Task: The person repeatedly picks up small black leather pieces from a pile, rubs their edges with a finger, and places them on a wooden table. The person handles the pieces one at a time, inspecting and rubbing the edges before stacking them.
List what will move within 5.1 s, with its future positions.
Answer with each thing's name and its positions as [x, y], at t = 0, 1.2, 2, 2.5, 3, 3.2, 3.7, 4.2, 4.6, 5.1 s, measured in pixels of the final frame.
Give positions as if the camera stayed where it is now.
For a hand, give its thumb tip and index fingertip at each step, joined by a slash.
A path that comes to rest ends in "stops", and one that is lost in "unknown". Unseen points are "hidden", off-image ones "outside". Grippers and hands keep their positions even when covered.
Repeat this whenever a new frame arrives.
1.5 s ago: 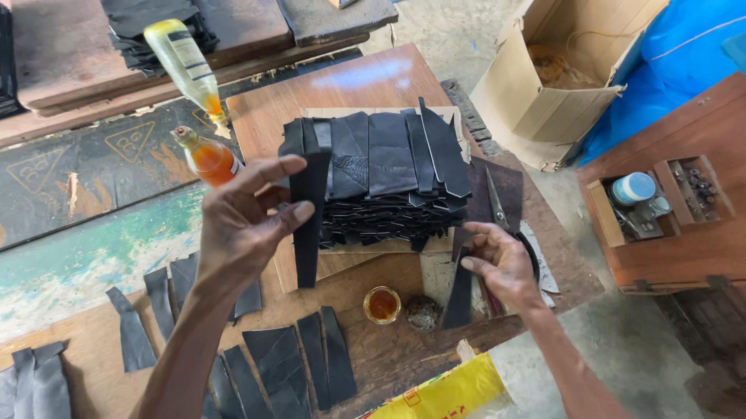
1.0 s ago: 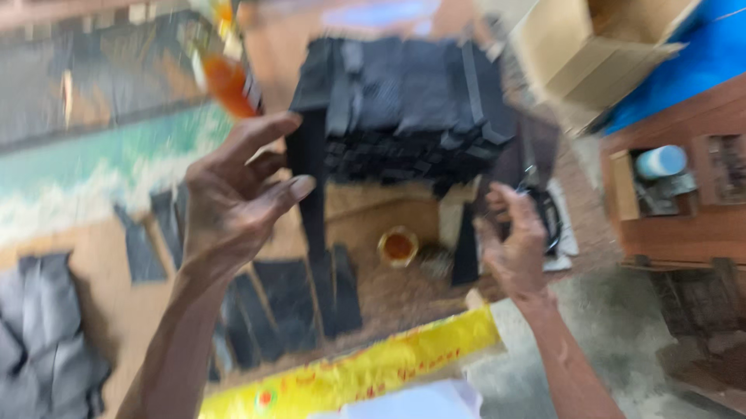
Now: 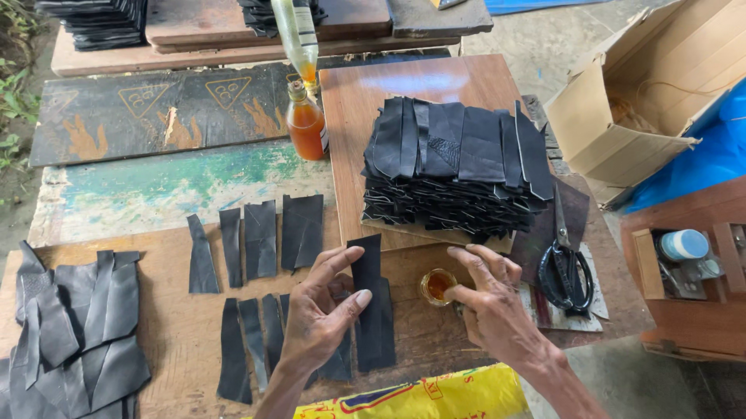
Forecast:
long tapered black leather strip: [367, 285] [402, 298] [386, 279] [382, 270] [375, 260] [368, 258] [376, 274] [404, 300] [379, 288] [367, 304]
left hand: [369, 296]/[362, 249] [403, 319]/[391, 253] [391, 298]/[373, 237] [392, 299]/[363, 231] [393, 298]/[353, 222] [385, 292]/[346, 222] [377, 315]/[362, 234] [390, 339]/[393, 247] [380, 310]/[357, 261] [363, 306]/[333, 255]
right hand: [471, 305]/[448, 296] [420, 281]/[421, 241] [403, 309]/[403, 279] [408, 316]/[403, 290] [396, 320]/[404, 290] [408, 332]/[406, 319] [420, 320]/[412, 272] [444, 266]/[424, 227] [474, 302]/[452, 293] [472, 294]/[452, 295]

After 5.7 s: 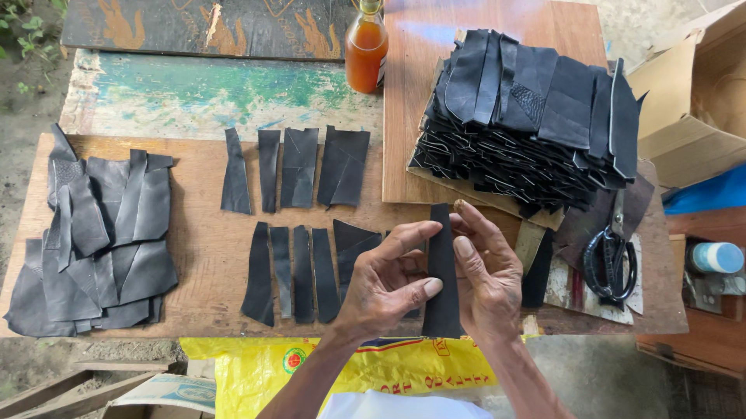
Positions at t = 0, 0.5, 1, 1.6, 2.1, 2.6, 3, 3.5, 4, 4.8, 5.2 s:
long tapered black leather strip: [442, 274] [442, 272] [435, 245] [422, 216] [422, 212] [415, 208] [401, 202] [367, 224] [411, 196] [409, 221] [410, 223]
left hand: [439, 288]/[438, 228] [438, 287]/[441, 225] [435, 265]/[425, 197] [430, 261]/[404, 170] [431, 256]/[405, 168] [427, 246]/[394, 162] [418, 233]/[373, 162] [383, 246]/[328, 196] [323, 226]/[305, 189] [271, 134]/[272, 111] [259, 139]/[267, 121]
right hand: [462, 245]/[465, 207] [461, 247]/[459, 216] [457, 262]/[451, 247] [456, 280]/[453, 240] [457, 279]/[453, 241] [438, 281]/[444, 246] [431, 265]/[445, 248] [392, 274]/[421, 217] [391, 157]/[392, 85] [387, 192]/[385, 135] [389, 194]/[387, 140]

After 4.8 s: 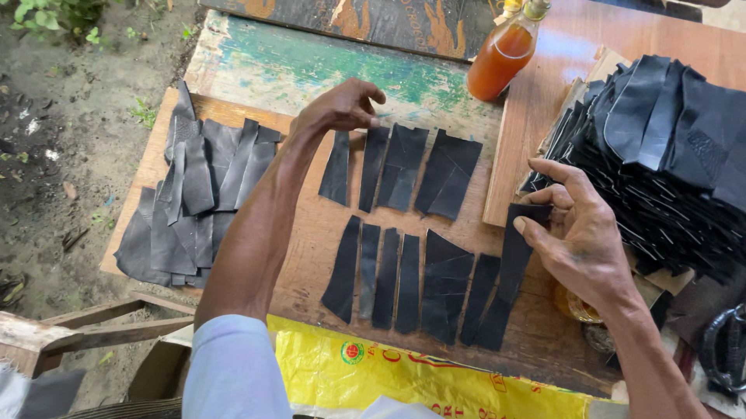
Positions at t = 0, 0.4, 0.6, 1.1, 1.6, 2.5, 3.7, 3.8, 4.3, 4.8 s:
long tapered black leather strip: [516, 254] [515, 256] [514, 255] [514, 256] [511, 258] [509, 249] [463, 178] [471, 168] stops
short narrow black leather strip: [372, 166] [361, 164] [359, 161] [354, 164] [357, 149] stops
wide four-sided black leather piece: [448, 176] [448, 176] [448, 176] [448, 176] [448, 176] [443, 176] [428, 176] [428, 174] [442, 166] [442, 166]
left hand: [376, 124]/[380, 99] [362, 126]/[372, 109] [353, 119]/[372, 106] [341, 118]/[358, 128] [396, 122]/[415, 115] [444, 135]/[455, 125] [423, 135]/[440, 132] [424, 135]/[445, 124] [466, 96]/[470, 86] outside
right hand: [518, 227]/[533, 164] [516, 227]/[530, 168] [516, 227]/[529, 170] [517, 229]/[528, 173] [515, 232]/[526, 175] [517, 222]/[538, 162] [470, 157]/[485, 107] [468, 157]/[486, 107] outside outside

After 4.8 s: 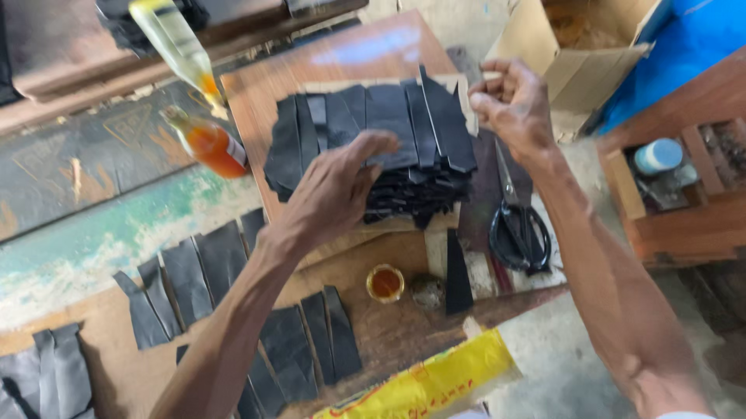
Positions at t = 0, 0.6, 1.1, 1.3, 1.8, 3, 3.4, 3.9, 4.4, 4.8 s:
triangular black leather piece: [457, 279] [457, 279] [493, 301] [414, 350] [292, 384] [323, 347] [358, 337] [353, 333] [340, 325] [328, 314]
left hand: [379, 161]/[400, 134] [375, 188]/[393, 160] [324, 391]/[328, 365] outside/[351, 387] [247, 389]/[241, 362] [309, 367]/[300, 331] [341, 387]/[322, 316] [334, 382]/[316, 310] [321, 372]/[299, 304] [316, 371]/[280, 296]
right hand: [475, 99]/[484, 67] [464, 283]/[481, 225] [473, 307]/[509, 239] [409, 371]/[433, 288] [408, 308]/[373, 300] [421, 334]/[396, 336] [351, 332]/[347, 292] [349, 339]/[341, 302] [335, 367]/[332, 340] [344, 368]/[335, 325]

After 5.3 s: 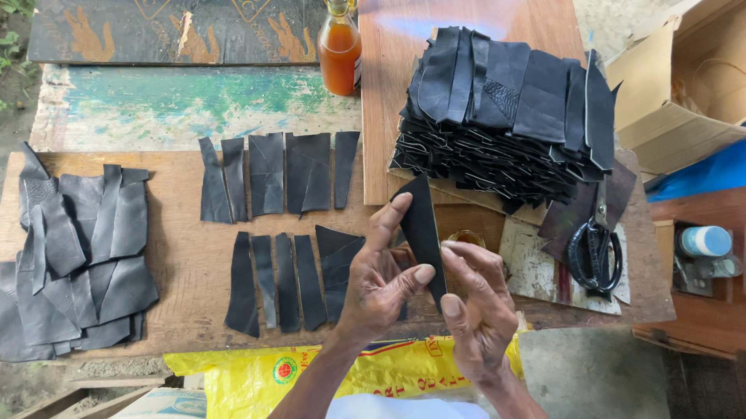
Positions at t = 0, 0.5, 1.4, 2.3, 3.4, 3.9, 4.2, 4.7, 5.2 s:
triangular black leather piece: [421, 230] [407, 219] [406, 216] [389, 208] [372, 252] [354, 219] [370, 179] stops
left hand: [432, 268]/[405, 195] [423, 257]/[391, 186] [423, 256]/[383, 184] [405, 247]/[363, 180] [364, 276]/[351, 228] [342, 282]/[330, 241] [375, 238]/[359, 201] [383, 221]/[367, 197] [365, 229]/[372, 208]
right hand: [446, 298]/[446, 257] [427, 301]/[441, 267] [443, 293]/[437, 250] [423, 301]/[433, 282] [419, 293]/[444, 225] [404, 221]/[440, 173] [417, 238]/[436, 194] [398, 195]/[383, 150] [388, 198]/[375, 136]

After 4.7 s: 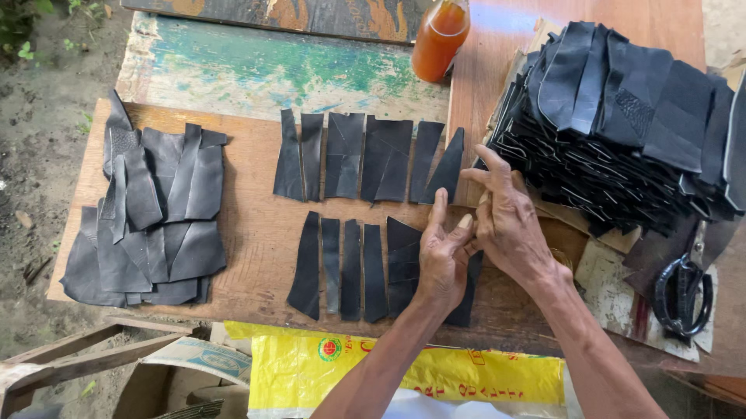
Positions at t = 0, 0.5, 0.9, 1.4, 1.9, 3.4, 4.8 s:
thin pale-edged black leather strip: [730, 123] [730, 123] [730, 123] [730, 123] [730, 123] [735, 122] [711, 42]
pointed angular black leather piece: [740, 145] [740, 145] [740, 145] [740, 145] [740, 145] [735, 148] [741, 198]
left hand: [464, 220]/[441, 190] [445, 226]/[450, 203] [373, 248]/[382, 238] [630, 134]/[622, 117] [721, 83]/[733, 54] outside outside
right hand: [488, 195]/[483, 146] [470, 196]/[473, 129] [552, 245]/[543, 209] outside [732, 157]/outside outside outside

